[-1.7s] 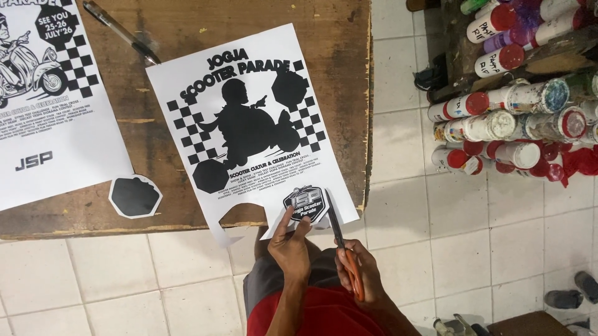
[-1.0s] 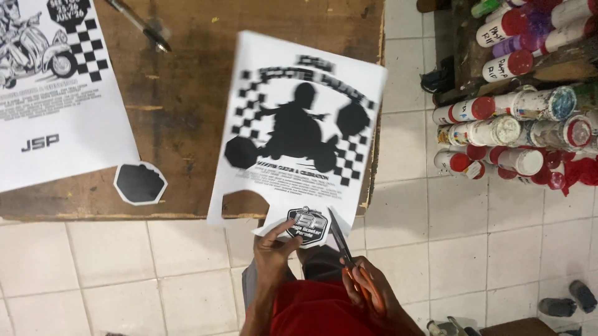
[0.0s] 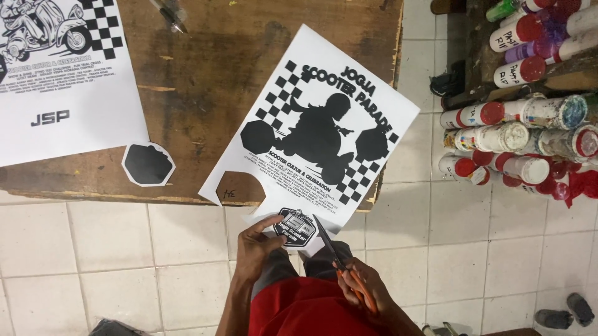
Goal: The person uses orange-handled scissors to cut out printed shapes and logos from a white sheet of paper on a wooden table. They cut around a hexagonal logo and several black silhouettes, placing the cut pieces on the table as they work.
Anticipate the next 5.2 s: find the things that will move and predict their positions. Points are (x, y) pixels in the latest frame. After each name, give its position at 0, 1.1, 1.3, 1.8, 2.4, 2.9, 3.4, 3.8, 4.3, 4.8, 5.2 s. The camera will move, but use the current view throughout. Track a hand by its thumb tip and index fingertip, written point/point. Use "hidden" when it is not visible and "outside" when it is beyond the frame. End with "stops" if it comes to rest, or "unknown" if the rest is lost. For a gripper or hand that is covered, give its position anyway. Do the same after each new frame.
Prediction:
orange-handled scissors: (344, 266) (322, 255) (317, 247) (318, 243) (308, 230) (320, 217) (317, 223) (317, 227) (319, 230) (312, 228) (304, 235)
poster with black scooter silhouette: (314, 134) (321, 150) (320, 153) (315, 154) (317, 156) (309, 160) (298, 163) (301, 165) (300, 160) (294, 173) (300, 174)
JSP logo cutout: (296, 228) (266, 228) (262, 226) (252, 224) (247, 224) (230, 239) (201, 269) (203, 275) (203, 281) (164, 322) (177, 323)
left hand: (287, 240)/(284, 218) (274, 238)/(258, 216) (269, 237)/(256, 215) (248, 227)/(237, 202) (246, 226)/(234, 199) (225, 229)/(217, 193) (205, 257)/(208, 209) (207, 262)/(215, 212) (210, 270)/(216, 219) (186, 307)/(204, 239) (202, 312)/(221, 242)
right hand: (343, 273)/(334, 267) (321, 262)/(314, 257) (317, 255)/(310, 251) (319, 247)/(311, 244) (307, 236)/(303, 233) (326, 223)/(313, 220) (317, 239)/(316, 231) (321, 246)/(321, 235) (323, 249)/(322, 238) (324, 246)/(316, 235) (311, 256)/(300, 243)

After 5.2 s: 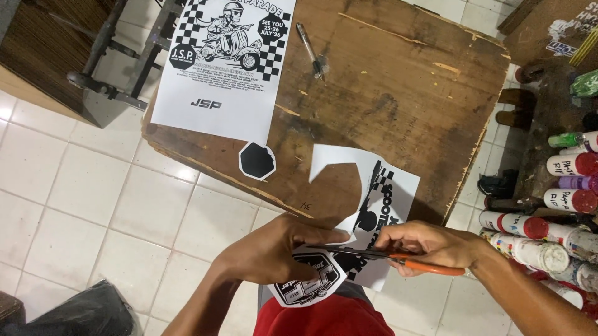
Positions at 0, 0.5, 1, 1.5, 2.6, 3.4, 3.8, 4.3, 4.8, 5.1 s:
orange-handled scissors: (392, 257) (393, 257) (414, 261) (364, 285) (451, 148) (566, 80) outside (444, 201) (382, 234) (387, 223)
poster with black scooter silhouette: (372, 213) (375, 211) (376, 205) (413, 133) (381, 141) (481, 104) (442, 67) (368, 118) (374, 120) (368, 118)
JSP logo cutout: (306, 278) (308, 281) (318, 272) (412, 254) (254, 161) stops
left hand: (318, 279)/(348, 234) (322, 281)/(354, 242) (330, 275)/(355, 217) (422, 254)/(419, 157) (247, 156)/(232, 150) (388, 91)/(354, 75) (393, 104)/(376, 86) (343, 148)/(317, 143) (384, 162)/(371, 149) (380, 162)/(368, 150)
right hand: (398, 273)/(384, 262) (397, 275)/(382, 259) (399, 297)/(397, 270) (365, 266)/(374, 253) (439, 156)/(463, 139) (540, 81)/(560, 37) outside (436, 203)/(443, 190) (389, 240)/(372, 231) (396, 220)/(378, 221)

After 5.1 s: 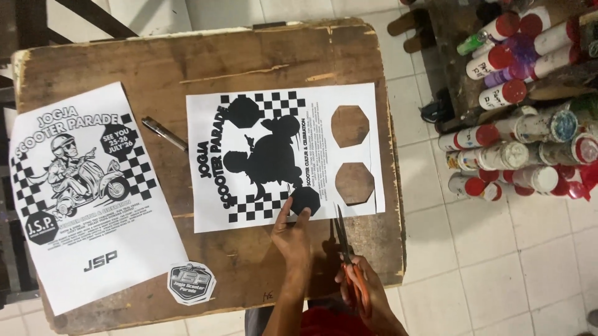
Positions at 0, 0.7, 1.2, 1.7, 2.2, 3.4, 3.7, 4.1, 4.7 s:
poster with black scooter silhouette: (278, 157) (287, 168) (283, 172) (282, 174) (283, 178) (281, 189) (280, 191) (279, 200) (277, 200)
left hand: (309, 210)/(293, 199) (337, 228)/(304, 207) (322, 229)/(299, 213) (322, 230)/(300, 216) (320, 238)/(299, 222) (313, 254)/(291, 233) (312, 257)/(290, 237) (319, 263)/(295, 244) (312, 267)/(290, 246)
right hand: (355, 257)/(341, 263) (353, 261)/(347, 262) (349, 265)/(343, 273) (340, 270)/(341, 273) (343, 268)/(343, 271) (348, 268)/(340, 264) (346, 271)/(345, 276) stops

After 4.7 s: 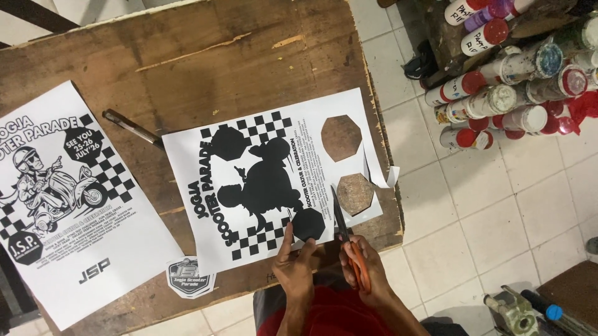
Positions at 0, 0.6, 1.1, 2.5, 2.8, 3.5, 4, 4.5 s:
orange-handled scissors: (347, 241) (349, 245) (349, 236) (355, 222) (356, 215) (356, 208) (356, 195) (371, 197)
poster with black scooter silhouette: (267, 181) (271, 188) (274, 192) (276, 204) (277, 207) (281, 211) (283, 213) (274, 212)
left hand: (311, 241)/(287, 224) (315, 247)/(290, 227) (317, 252)/(294, 232) (324, 267)/(301, 243) (325, 272)/(302, 247) (330, 278)/(306, 252) (329, 280)/(306, 255) (308, 287)/(294, 259)
right hand: (346, 243)/(343, 246) (348, 247)/(348, 247) (348, 241)/(351, 244) (352, 226)/(354, 227) (352, 218)/(355, 222) (352, 211)/(353, 216) (352, 204)/(351, 205) (373, 198)/(363, 201)

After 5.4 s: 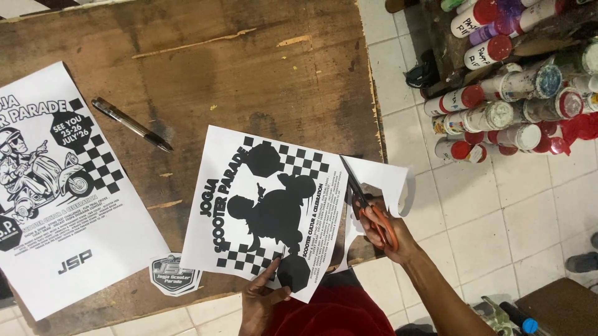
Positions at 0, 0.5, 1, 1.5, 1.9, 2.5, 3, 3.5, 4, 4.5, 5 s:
orange-handled scissors: (366, 205) (364, 199) (366, 206) (336, 95) (331, 96) stops
poster with black scooter silhouette: (265, 211) (257, 198) (261, 202) (261, 202) (261, 202) (261, 202) (261, 202) (261, 202) (261, 202) (272, 187) (278, 219)
white paper scrap with holes: (378, 187) (378, 187) (378, 187) (383, 262) outside outside outside outside outside (74, 274) (74, 273)
left hand: (291, 291)/(278, 261) (280, 280)/(268, 249) (368, 255)/(349, 220) (363, 268)/(368, 265) outside outside outside outside/(71, 332) (13, 321)/outside (85, 293)/(48, 285) (291, 286)/(256, 276)
right hand: (366, 210)/(357, 209) (368, 201)/(360, 202) (374, 205)/(368, 223) (338, 102)/(345, 96) outside outside outside outside outside/(50, 294) (285, 162)/(302, 125) (335, 168)/(338, 157)

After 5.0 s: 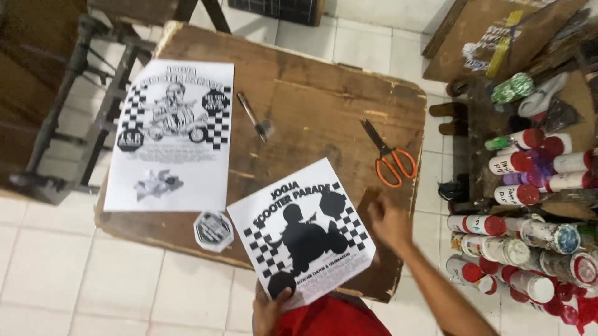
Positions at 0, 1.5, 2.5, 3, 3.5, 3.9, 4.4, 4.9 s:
orange-handled scissors: (388, 154) (393, 279) (386, 276) (385, 278) (383, 278) (383, 276) stops
poster with black scooter silhouette: (302, 233) (308, 209) (310, 217) (308, 216) (309, 224) (309, 228) (310, 234) (310, 237)
left hand: (290, 291)/(262, 271) (307, 269)/(290, 252) (309, 281)/(292, 261) (307, 281)/(290, 262) (305, 289)/(288, 268) (304, 293)/(287, 271) (302, 297)/(285, 275) (301, 300)/(286, 277)
right hand: (368, 209)/(373, 202) (391, 282)/(379, 282) (383, 278)/(375, 273) (381, 282)/(374, 277) (380, 283)/(373, 278) (379, 281)/(372, 277) (378, 280)/(374, 282) (380, 278)/(379, 280)

